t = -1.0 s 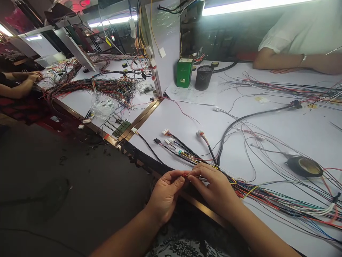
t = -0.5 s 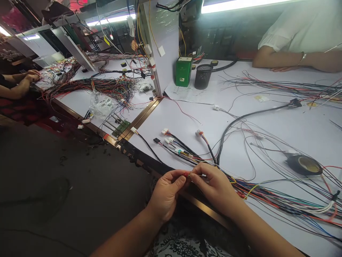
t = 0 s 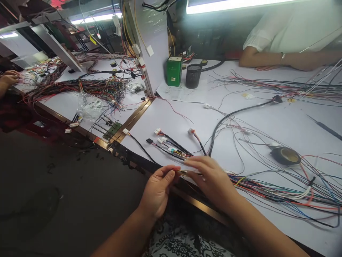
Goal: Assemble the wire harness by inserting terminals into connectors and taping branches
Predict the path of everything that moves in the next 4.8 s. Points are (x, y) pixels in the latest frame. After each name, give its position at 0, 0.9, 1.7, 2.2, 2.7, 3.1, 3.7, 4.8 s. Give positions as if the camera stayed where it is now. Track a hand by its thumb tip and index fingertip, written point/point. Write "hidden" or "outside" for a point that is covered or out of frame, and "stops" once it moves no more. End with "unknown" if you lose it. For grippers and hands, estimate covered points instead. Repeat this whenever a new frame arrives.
left hand: (174, 171)/(174, 167) (183, 184)/(185, 168) (178, 175)/(181, 173) (174, 165)/(177, 167) (178, 172)/(181, 165) (180, 174)/(184, 169) (185, 176)/(189, 173) (184, 172)/(187, 169)
right hand: (193, 170)/(188, 166) (196, 192)/(193, 194) (198, 178)/(190, 178) (211, 171)/(205, 170) (191, 173)/(186, 174) (193, 175)/(190, 181) (195, 177)/(193, 184) (190, 172)/(190, 176)

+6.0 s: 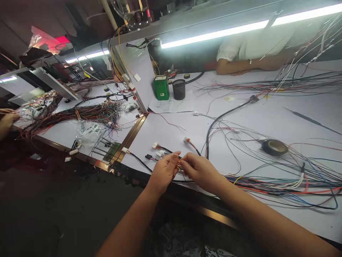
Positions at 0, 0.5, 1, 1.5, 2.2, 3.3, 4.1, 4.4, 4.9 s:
multicolored wire harness with connectors: (226, 178) (225, 177) (226, 177) (227, 177) (226, 177) (225, 176) (227, 176) (229, 175) (232, 173)
left hand: (177, 155)/(182, 154) (177, 154)/(185, 154) (179, 156)/(183, 154) (176, 154)/(184, 152) (178, 154)/(184, 156) (181, 152)/(185, 159) (183, 149)/(186, 155) (176, 143)/(184, 143) (194, 156)/(197, 158)
right hand: (181, 161)/(183, 168) (180, 169)/(182, 165) (180, 169)/(179, 166) (183, 160)/(186, 166) (180, 164)/(182, 166) (194, 160)/(195, 171) (194, 162)/(197, 171) (196, 159)/(198, 170) (196, 158)/(194, 169)

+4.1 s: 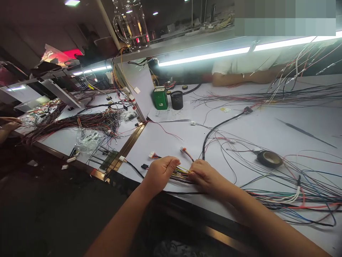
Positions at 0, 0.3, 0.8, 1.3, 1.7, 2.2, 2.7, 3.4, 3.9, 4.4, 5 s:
multicolored wire harness with connectors: (220, 188) (222, 188) (225, 185) (228, 190) (228, 191) (243, 189) (224, 191) (225, 192) (224, 195) (233, 192) (231, 192)
roll of black tape: (270, 158) (270, 158) (270, 158) (270, 158) (270, 158) (270, 158) (244, 158) (192, 169) (199, 162) (189, 159) (185, 176)
left hand: (177, 160)/(181, 166) (170, 154)/(180, 154) (189, 167)/(192, 169) (186, 167)/(188, 171) (187, 169)/(188, 171) (192, 166)/(194, 168) (193, 165)/(195, 166) (197, 173)/(202, 161) (194, 166)/(195, 162) (192, 169)/(192, 162) (188, 182)/(186, 167)
right hand: (188, 174)/(192, 183) (190, 170)/(193, 181) (191, 169)/(188, 181) (191, 174)/(193, 174) (192, 173)/(194, 179) (203, 173)/(200, 165) (252, 166)/(249, 158) (202, 170)/(199, 174) (200, 165)/(198, 165) (196, 168)/(195, 168) (193, 176)/(193, 178)

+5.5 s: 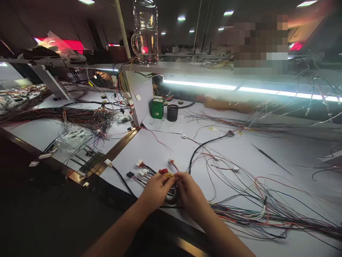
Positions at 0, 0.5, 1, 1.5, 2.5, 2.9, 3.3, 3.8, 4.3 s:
multicolored wire harness with connectors: (212, 207) (208, 208) (209, 205) (215, 201) (212, 202) (218, 205) (217, 206) (211, 212) (221, 209)
roll of black tape: (171, 195) (175, 194) (187, 185) hidden hidden (186, 198) (195, 193) (193, 197) (191, 201)
left hand: (175, 176)/(178, 181) (174, 179)/(179, 186) (172, 177)/(177, 180) (189, 183)/(193, 188) (186, 206)/(192, 206) (187, 183)/(192, 182) (180, 184)/(183, 185) (186, 207)/(195, 209) (190, 179)/(188, 187)
right hand: (179, 182)/(175, 176) (182, 190)/(177, 183) (191, 187)/(185, 175) (185, 185)/(181, 174) (177, 182)/(175, 178) (192, 200)/(189, 181) (198, 197)/(193, 186) (179, 179)/(176, 176) (198, 205)/(188, 193)

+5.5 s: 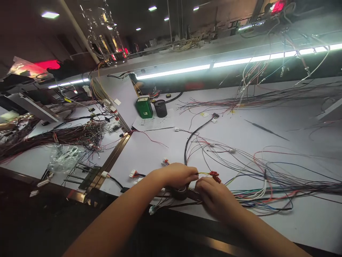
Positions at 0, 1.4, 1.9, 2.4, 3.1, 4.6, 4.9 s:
multicolored wire harness with connectors: (214, 194) (216, 199) (216, 199) (217, 193) (204, 193) (198, 194) (196, 189)
roll of black tape: (180, 190) (197, 187) (195, 187) (192, 199) (187, 220) hidden hidden
left hand: (199, 179)/(194, 181) (176, 191)/(183, 189) (187, 189)/(185, 178) (185, 190)/(187, 193) (181, 182)/(182, 185) (158, 178)/(157, 181) (157, 173)/(155, 176)
right hand: (203, 190)/(199, 194) (203, 205)/(195, 191) (220, 145)/(223, 149) (188, 189)/(189, 189) (181, 235)/(190, 236) (181, 161)/(178, 152) (197, 166)/(194, 153)

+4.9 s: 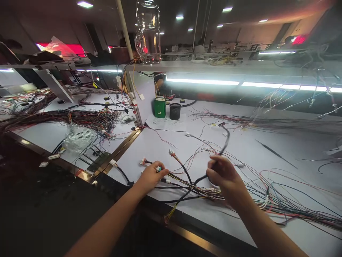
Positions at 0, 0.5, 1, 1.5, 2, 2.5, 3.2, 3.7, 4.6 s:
multicolored wire harness with connectors: (206, 192) (216, 194) (223, 196) (213, 175) (210, 181) (211, 184) (201, 182) (204, 182) (213, 185)
left hand: (168, 170)/(165, 172) (181, 207)/(179, 191) (171, 171)/(168, 169) (175, 176)/(175, 182) (161, 177)/(161, 178) (163, 172)/(163, 171) (165, 163)/(167, 172) (162, 164)/(161, 156) (165, 164)/(166, 167)
right hand: (210, 171)/(209, 159) (230, 230)/(220, 204) (188, 192)/(182, 173) (219, 144)/(211, 135) (212, 168)/(204, 169) unknown

